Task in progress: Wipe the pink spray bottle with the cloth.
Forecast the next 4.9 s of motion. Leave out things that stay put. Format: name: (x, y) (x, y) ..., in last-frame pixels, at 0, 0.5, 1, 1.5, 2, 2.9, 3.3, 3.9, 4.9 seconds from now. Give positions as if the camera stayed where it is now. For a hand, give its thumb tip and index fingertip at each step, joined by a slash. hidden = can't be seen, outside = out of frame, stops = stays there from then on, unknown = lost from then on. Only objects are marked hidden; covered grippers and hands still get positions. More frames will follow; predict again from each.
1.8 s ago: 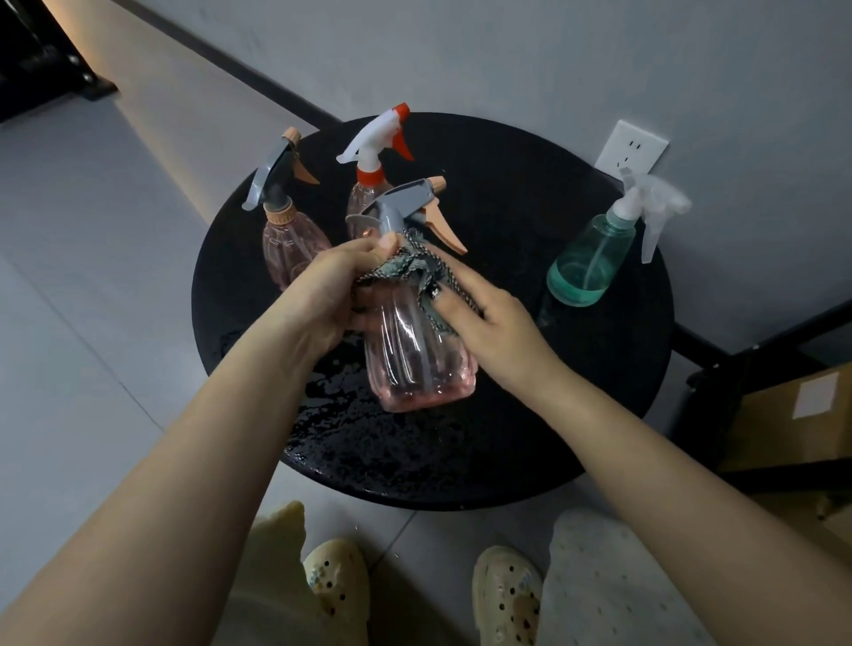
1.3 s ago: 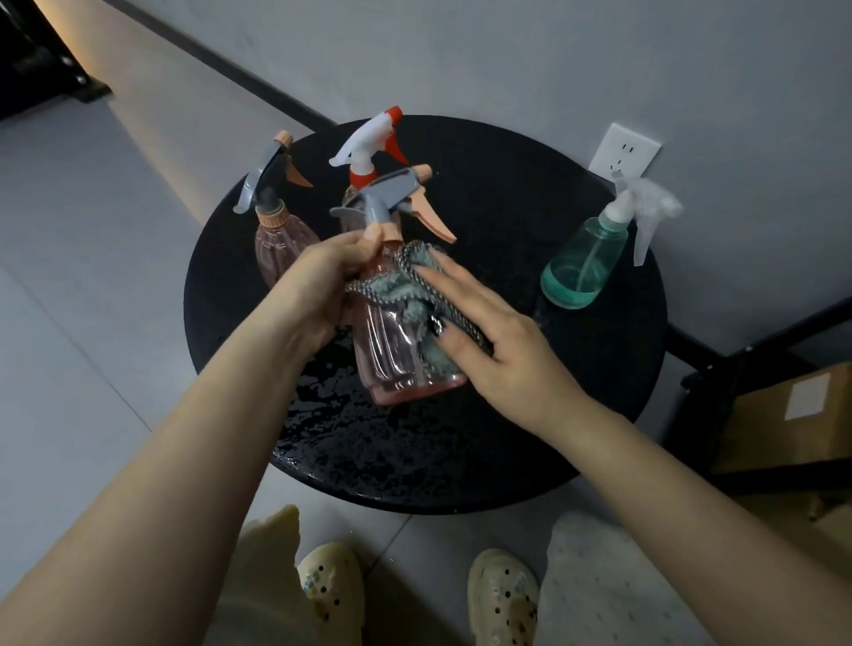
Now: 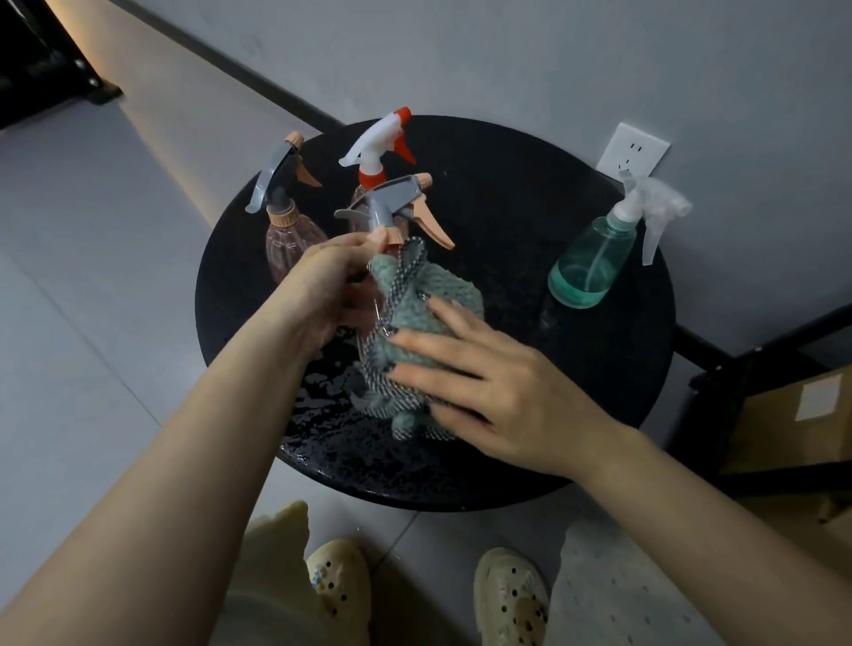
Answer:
pink spray bottle with gray and peach trigger: (403, 313) (421, 301) (437, 293) (423, 312) (411, 320) (421, 336) (403, 324) (415, 339) (391, 319)
gray-green cloth: (415, 340) (480, 310) (480, 303) (431, 289) (421, 313) (426, 294) (413, 358) (414, 307) (407, 343)
left hand: (387, 250)/(406, 248) (393, 242)/(422, 227) (443, 217)/(432, 220) (405, 236)/(423, 236) (407, 243)/(420, 251) (412, 256)/(429, 267) (393, 239)/(399, 244) (413, 259)/(423, 270) (383, 238)/(391, 240)
right hand: (424, 386)/(393, 351) (467, 350)/(452, 283) (436, 350)/(468, 258) (435, 336)/(417, 269) (437, 358)/(412, 301) (440, 327)/(421, 264) (431, 425)/(395, 376) (437, 335)/(417, 287) (437, 403)/(403, 340)

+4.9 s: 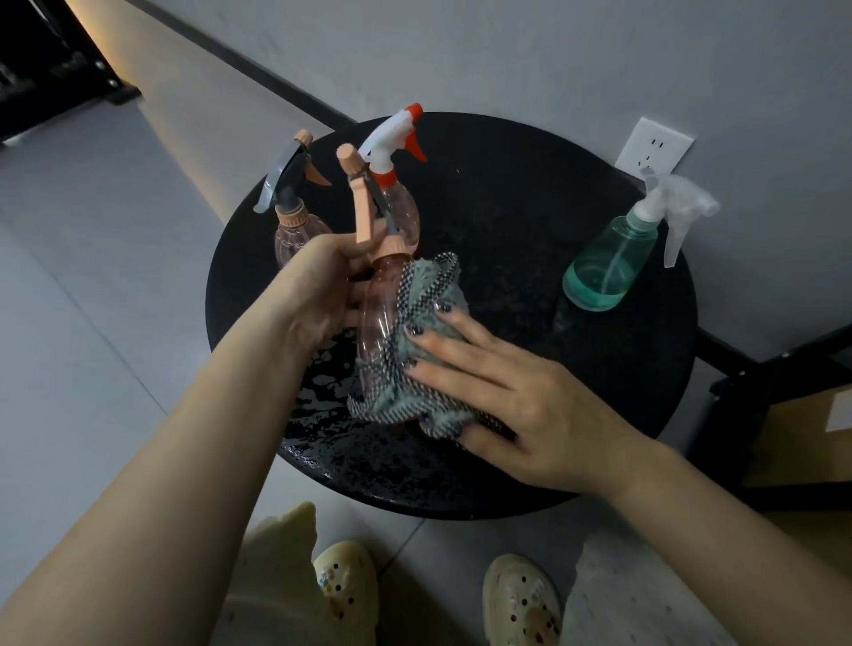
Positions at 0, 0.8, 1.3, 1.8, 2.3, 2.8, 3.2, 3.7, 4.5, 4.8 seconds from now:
pink spray bottle with gray and peach trigger: (399, 322) (428, 315) (450, 301) (427, 302) (440, 329) (420, 310) (441, 336) (433, 311) (437, 302) (435, 299)
gray-green cloth: (415, 349) (493, 304) (481, 306) (459, 300) (458, 289) (432, 350) (450, 288) (426, 351) (495, 303) (487, 303)
left hand: (392, 238)/(400, 241) (413, 225)/(434, 234) (460, 243)/(455, 257) (426, 238)/(432, 254) (434, 273)/(440, 274) (430, 241)/(431, 256) (431, 283)/(444, 283) (437, 246)/(450, 263) (427, 229)/(444, 242) (444, 213)/(438, 232)
right hand: (445, 412)/(411, 345) (444, 390)/(438, 312) (433, 371)/(485, 259) (472, 353)/(446, 283) (470, 320)/(448, 259) (464, 390)/(430, 363) (463, 322)/(439, 264) (448, 404)/(413, 367) (470, 341)/(463, 275) (439, 358)/(471, 263)

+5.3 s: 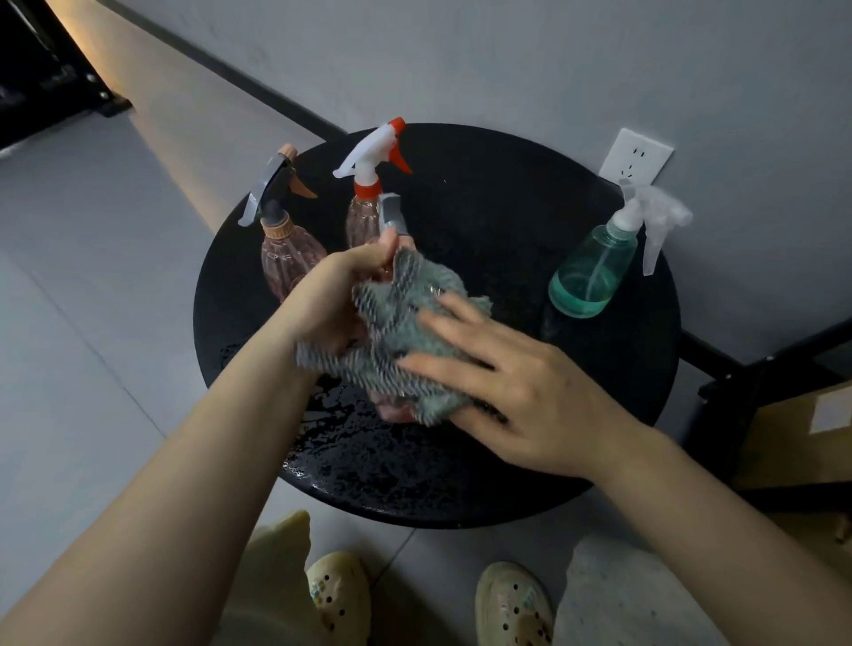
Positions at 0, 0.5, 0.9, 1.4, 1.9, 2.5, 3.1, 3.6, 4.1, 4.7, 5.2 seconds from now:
pink spray bottle with gray and peach trigger: (406, 320) (419, 345) (401, 313) (415, 331) (419, 308) (414, 281) (442, 267) (491, 254) (546, 233) (537, 232) (537, 232)
gray-green cloth: (406, 336) (404, 299) (410, 383) (453, 292) (475, 316) (488, 331) (445, 381) (536, 341) (563, 327) (483, 298) (443, 325)
left hand: (407, 236)/(419, 264) (406, 272)/(422, 287) (396, 234)/(412, 257) (401, 256)/(421, 257) (419, 227)/(412, 240) (387, 220)/(403, 211) (444, 209)/(440, 202) (507, 213)/(492, 195) (567, 208)/(568, 183) (414, 250)/(395, 231) (387, 192)/(366, 177)
right hand: (439, 394)/(402, 347) (438, 340)/(406, 291) (443, 438)/(400, 403) (428, 344)/(433, 288) (415, 391)/(449, 288) (494, 299)/(449, 303) (481, 349)/(432, 342) (555, 314)/(527, 312) (573, 298)/(554, 296) (490, 347)/(481, 310) (463, 381)/(444, 341)

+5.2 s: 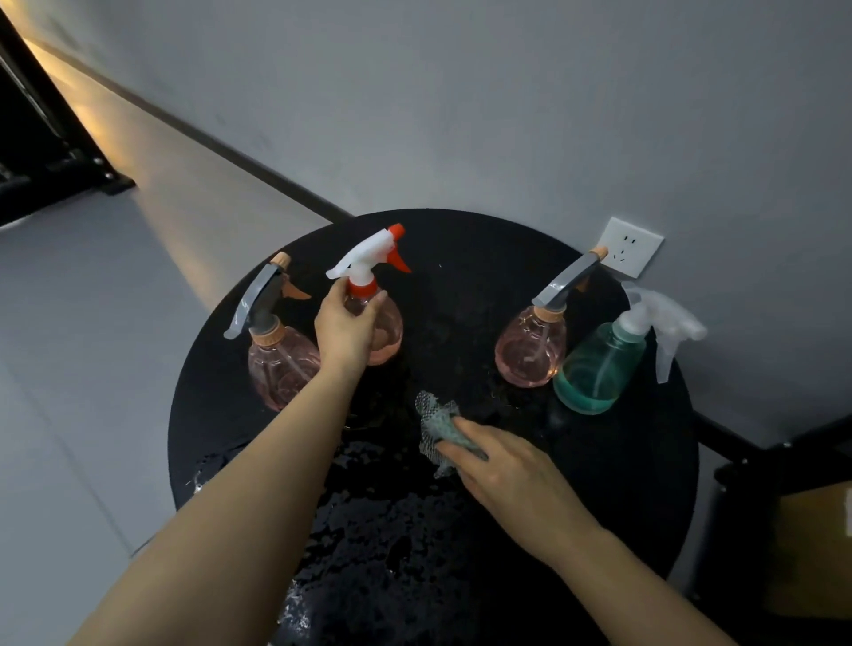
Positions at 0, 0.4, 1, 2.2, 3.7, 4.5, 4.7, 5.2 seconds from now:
gray-green cloth: (443, 432) (461, 419) (472, 400) (395, 438) (393, 513) (409, 488) (388, 546) (390, 521)
pink spray bottle with white and red trigger: (370, 306) (382, 330) (396, 426) (411, 481) (405, 478) (417, 488) (389, 469) (402, 477)
left hand: (383, 291)/(361, 275) (396, 309)/(383, 290) (396, 366)/(400, 376) (393, 400)/(400, 429) (407, 418)/(409, 422) (414, 416)/(417, 434) (384, 384)/(385, 413) (403, 405)/(411, 426)
right hand: (467, 497)/(445, 452) (477, 472)/(461, 435) (480, 430)/(460, 382) (424, 475)/(390, 426) (389, 536)/(372, 449) (436, 483)/(424, 428) (423, 590)/(389, 535) (379, 583)/(376, 489)

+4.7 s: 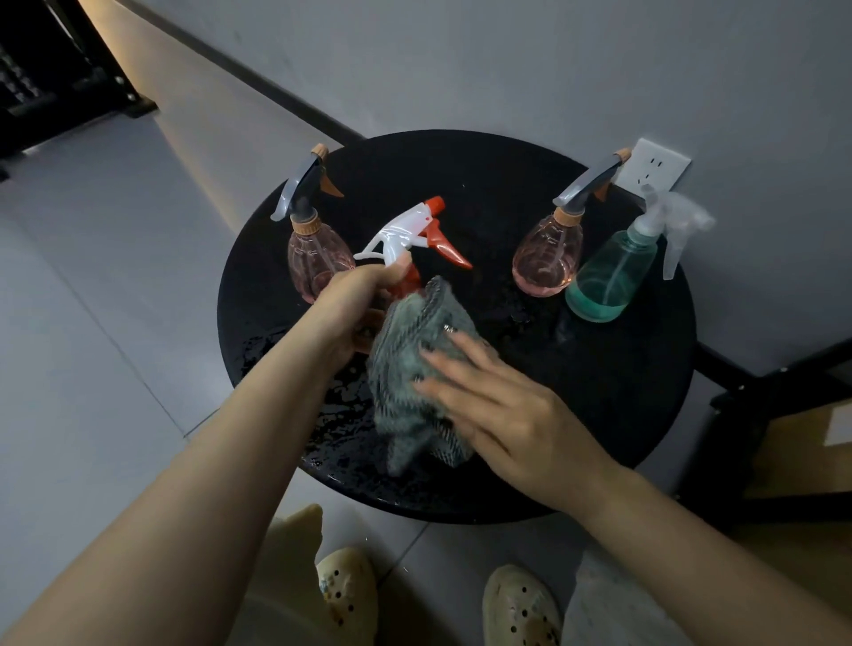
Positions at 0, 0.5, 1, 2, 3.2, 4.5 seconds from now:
gray-green cloth: (418, 373) (419, 358) (427, 337) (458, 331) (420, 336) (421, 358)
pink spray bottle with white and red trigger: (415, 340) (426, 348) (437, 353) (419, 321) (424, 320) (415, 326)
left hand: (414, 261)/(414, 288) (430, 280)/(437, 300) (431, 285)/(445, 296) (409, 250)/(419, 268) (440, 229)/(422, 251) (422, 238)/(411, 261)
right hand: (446, 404)/(419, 367) (410, 400)/(407, 338) (442, 341)/(427, 299) (450, 386)/(464, 307) (429, 373)/(408, 311) (450, 395)/(416, 346)

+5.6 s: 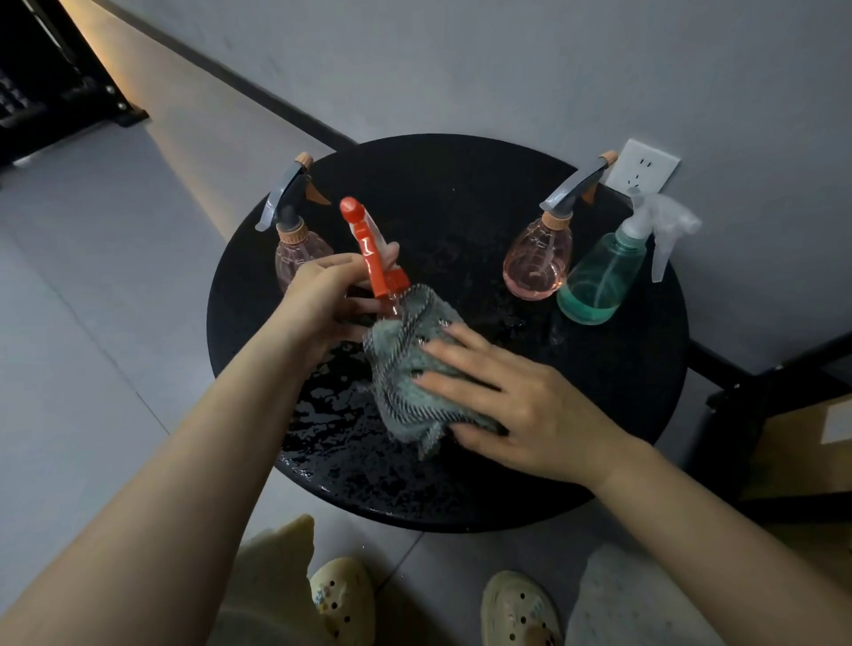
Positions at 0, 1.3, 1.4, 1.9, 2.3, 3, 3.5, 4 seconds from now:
gray-green cloth: (418, 369) (457, 322) (476, 335) (475, 337) (492, 334) (437, 322) (420, 384) (418, 344)
pink spray bottle with white and red trigger: (410, 341) (419, 345) (417, 339) (406, 342) (437, 306) (425, 331) (406, 323) (413, 335)
left hand: (405, 252)/(401, 275) (408, 250)/(412, 267) (411, 235)/(408, 254) (373, 252)/(395, 216) (422, 290)/(427, 284) (425, 259)/(430, 274) (397, 238)/(401, 266) (413, 255)/(426, 279)
right hand: (445, 411)/(418, 362) (440, 375)/(433, 324) (452, 417)/(438, 344) (440, 410)/(434, 336) (443, 369)/(463, 311) (427, 368)/(438, 273) (466, 437)/(417, 396) (435, 405)/(415, 332)

